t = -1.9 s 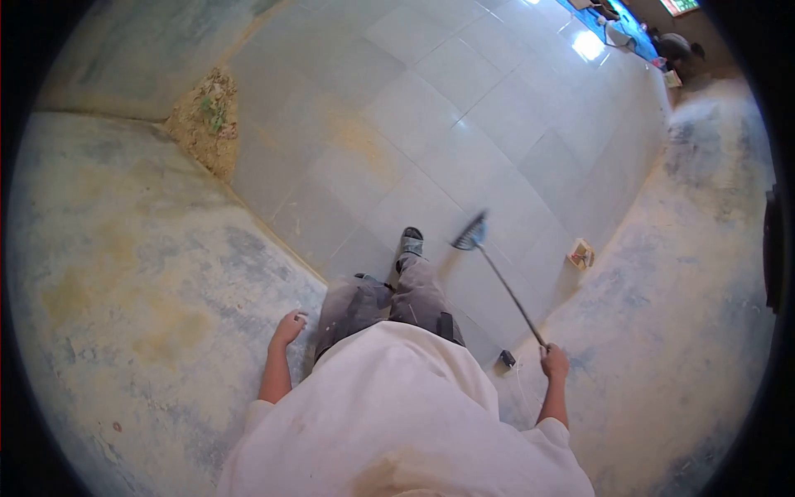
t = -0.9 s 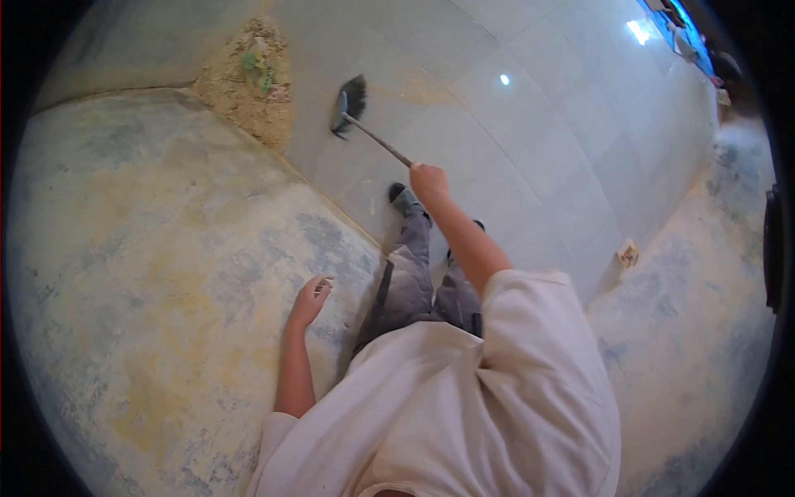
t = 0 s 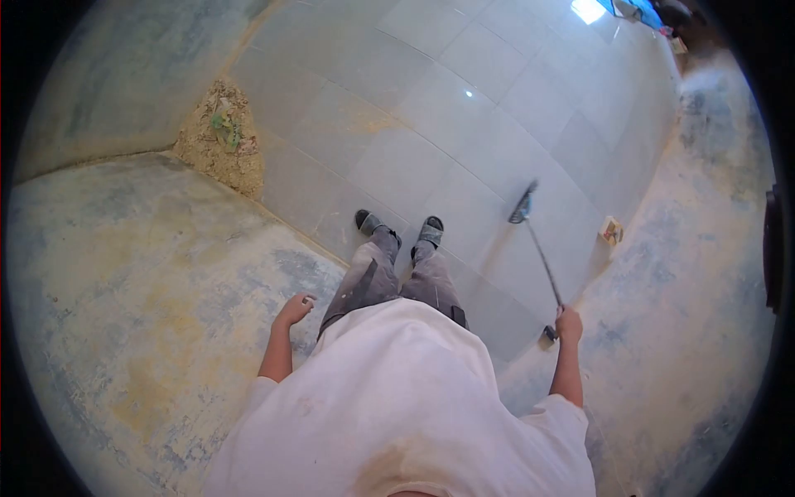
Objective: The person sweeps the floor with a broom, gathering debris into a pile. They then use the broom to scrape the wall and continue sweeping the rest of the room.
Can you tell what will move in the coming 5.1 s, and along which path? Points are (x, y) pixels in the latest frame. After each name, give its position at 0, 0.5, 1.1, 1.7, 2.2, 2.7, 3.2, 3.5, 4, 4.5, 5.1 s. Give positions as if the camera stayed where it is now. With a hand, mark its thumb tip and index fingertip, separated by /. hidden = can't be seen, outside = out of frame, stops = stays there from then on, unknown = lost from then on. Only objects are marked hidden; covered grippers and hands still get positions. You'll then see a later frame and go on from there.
long-handled broom with blue head: (540, 251) (515, 187) (243, 124) (474, 91) (582, 98) (298, 71) (358, 24) (522, 10) (459, 3) outside outside
left hand: (310, 303)/(313, 298) (289, 274)/(292, 267) (226, 253)/(230, 249) (278, 205)/(283, 202) (290, 171)/(294, 169) (264, 170)/(267, 169) (242, 179)/(249, 180) (264, 69)/(269, 68) (268, 104)/(272, 107) (230, 62)/(235, 63) (241, 44)/(245, 46)
right hand: (559, 307)/(562, 311) (529, 228)/(528, 233) (278, 131)/(281, 134) (536, 164)/(538, 167) (595, 124)/(595, 132) (336, 80)/(339, 84) (431, 44)/(434, 48) (555, 46)/(560, 54) (502, 19)/(504, 23) outside outside

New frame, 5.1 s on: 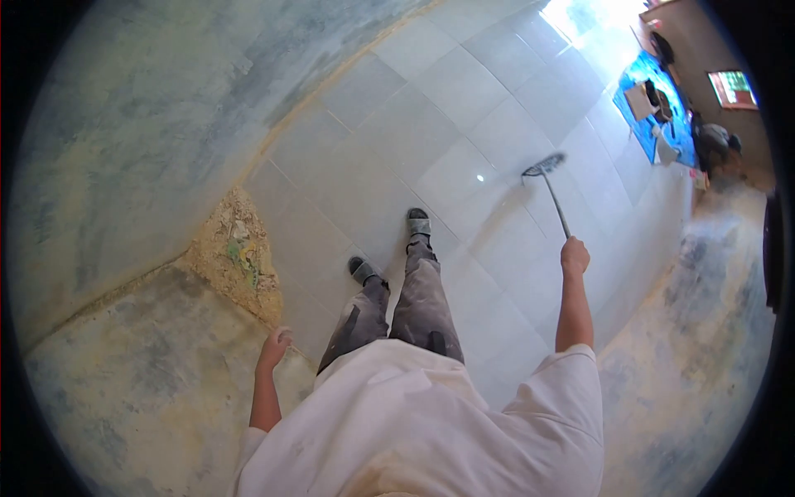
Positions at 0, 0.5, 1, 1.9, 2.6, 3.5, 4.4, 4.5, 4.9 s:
long-handled broom with blue head: (554, 198) (480, 166) (276, 238) (480, 242) (314, 299) (358, 348) (511, 360) (518, 350) (516, 330)
left hand: (290, 338)/(291, 330) (357, 332)/(359, 325) (366, 382)/(366, 373) (259, 361)/(261, 355) (282, 371)/(284, 365) (311, 417)/(313, 410) (279, 350)/(281, 342) (287, 350)/(288, 341) (235, 373)/(234, 364)
right hand: (568, 241)/(569, 245) (526, 187)/(528, 188) (329, 238)/(332, 240) (507, 280)/(507, 285) (406, 337)/(414, 333) (408, 369)/(416, 367) (490, 382)/(482, 382) (498, 368)/(490, 368) (489, 352)/(497, 347)

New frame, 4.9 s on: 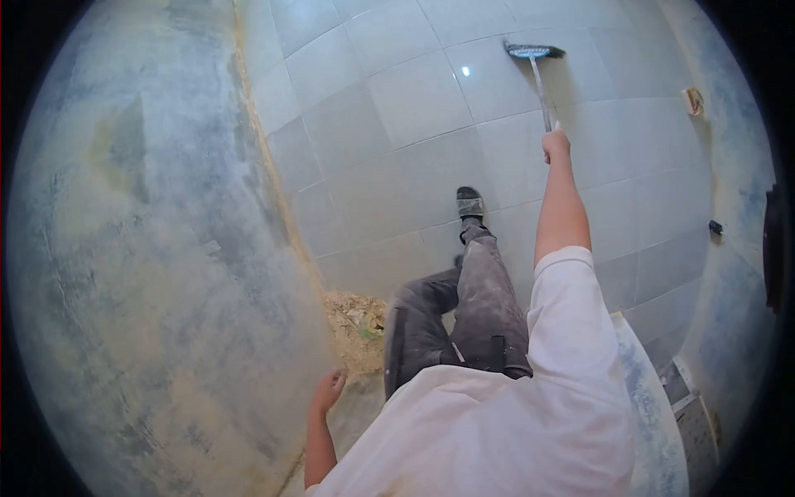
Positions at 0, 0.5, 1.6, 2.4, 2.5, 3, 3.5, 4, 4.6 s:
long-handled broom with blue head: (540, 89) (495, 180) (539, 35) (497, 76) (469, 152) (356, 284) outside (570, 2) outside
left hand: (346, 379)/(346, 373) (265, 287)/(271, 285) (258, 120)/(267, 117) (258, 63)/(267, 64) (263, 56)/(271, 57) (306, 6)/(316, 9) outside/(302, 2) outside outside
right hand: (553, 136)/(558, 125) (481, 242)/(481, 255) (536, 87)/(534, 107) (456, 136)/(455, 157) (402, 213)/(401, 226) (320, 295)/(314, 299) (521, 13)/(519, 34) (572, 36)/(575, 55) (632, 11)/(633, 19)

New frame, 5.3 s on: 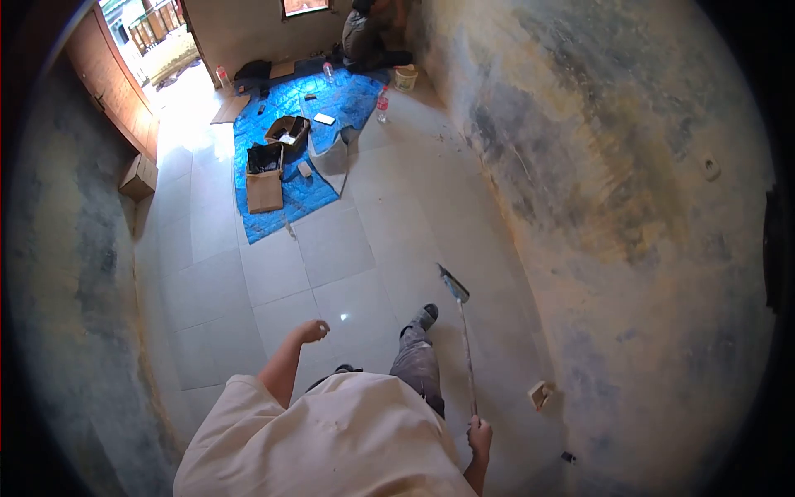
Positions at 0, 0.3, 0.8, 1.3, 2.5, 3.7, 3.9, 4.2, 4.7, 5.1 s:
long-handled broom with blue head: (467, 338) (488, 247) (481, 139) (469, 108) (444, 66) (472, 114) (465, 91) (450, 74) (435, 74) (440, 80)
left hand: (325, 334)/(328, 333) (334, 335)/(336, 334) (366, 281)/(367, 284) (393, 101)/(394, 102) (448, 124)/(448, 129) (431, 146)/(431, 149) (438, 139)/(438, 143) (445, 121)/(446, 124) stops
right hand: (475, 417)/(470, 425) (518, 301)/(518, 311) (503, 207)/(503, 218) (490, 142)/(490, 149) (449, 69)/(453, 72) (501, 119)/(507, 125) (489, 99)/(493, 105) (456, 78)/(460, 83) (443, 79)/(447, 83) (459, 88)/(463, 92)

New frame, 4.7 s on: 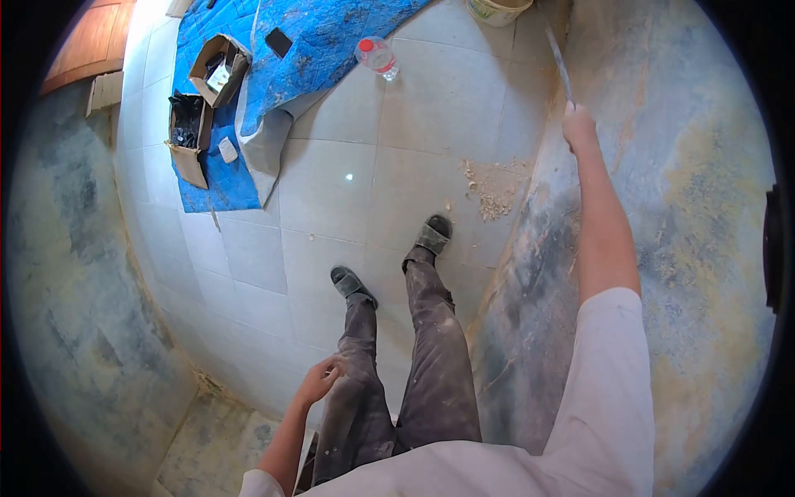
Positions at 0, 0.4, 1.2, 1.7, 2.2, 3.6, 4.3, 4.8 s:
long-handled broom with blue head: (560, 62) (553, 101) (516, 74) (527, 105) (464, 231) (351, 385) (348, 354) (380, 399)
cream plastic paint bucket: (497, 9) (497, 9) (442, 53) (437, 64) (399, 169) (322, 310) (330, 294) (330, 294)
paintbrush with red-tipped handle: (468, 6) (468, 6) (453, 52) (447, 66) (404, 188) (327, 323) (336, 305) (336, 305)
left hand: (339, 369)/(345, 362) (341, 366)/(348, 359) (322, 376)/(329, 371) (325, 375)/(331, 368) (301, 377)/(307, 370) (284, 420)/(288, 416) (273, 420)/(276, 416) (282, 417)/(286, 414)
right hand: (570, 99)/(574, 112) (572, 182)/(574, 191) (540, 124)/(540, 128) (572, 184)/(576, 176) (492, 328)/(502, 315) (375, 433)/(383, 425) (394, 402)/(402, 393) (393, 457)/(401, 452)

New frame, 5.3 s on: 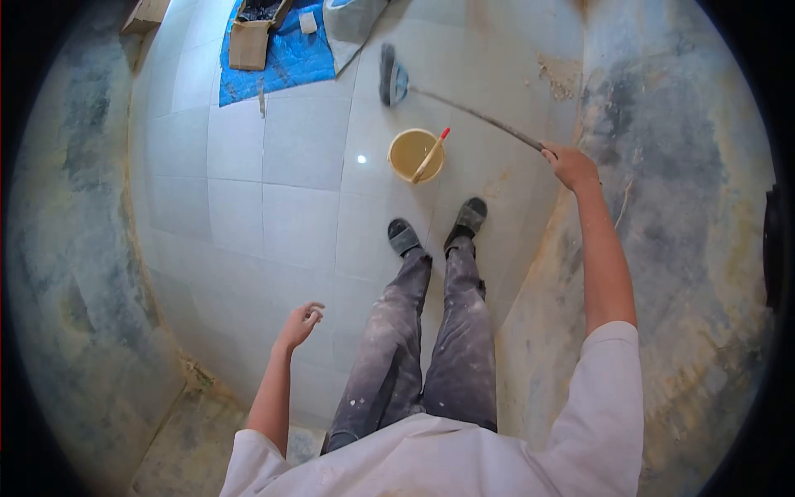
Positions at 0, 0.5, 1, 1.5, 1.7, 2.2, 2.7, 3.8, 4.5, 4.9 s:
long-handled broom with blue head: (466, 111) (512, 241) (563, 70) outside (531, 18) (512, 144) (438, 17) (533, 135) outside (589, 10)
left hand: (317, 314)/(322, 307) (337, 316)/(343, 311) (341, 242)/(347, 239) (429, 107)/(433, 111) (391, 137)/(397, 137) (263, 200)/(271, 200) (284, 173)/(293, 172) (279, 194)/(287, 192) (461, 90)/(464, 97) (448, 74)/(451, 81)
right hand: (551, 153)/(550, 148) (556, 342)/(557, 340) (576, 154)/(575, 150) (539, 14)/(538, 14) (554, 79)/(555, 73) (531, 267)/(540, 247) (490, 82)/(488, 69) (513, 272)/(528, 252) outside (603, 50)/(603, 60)

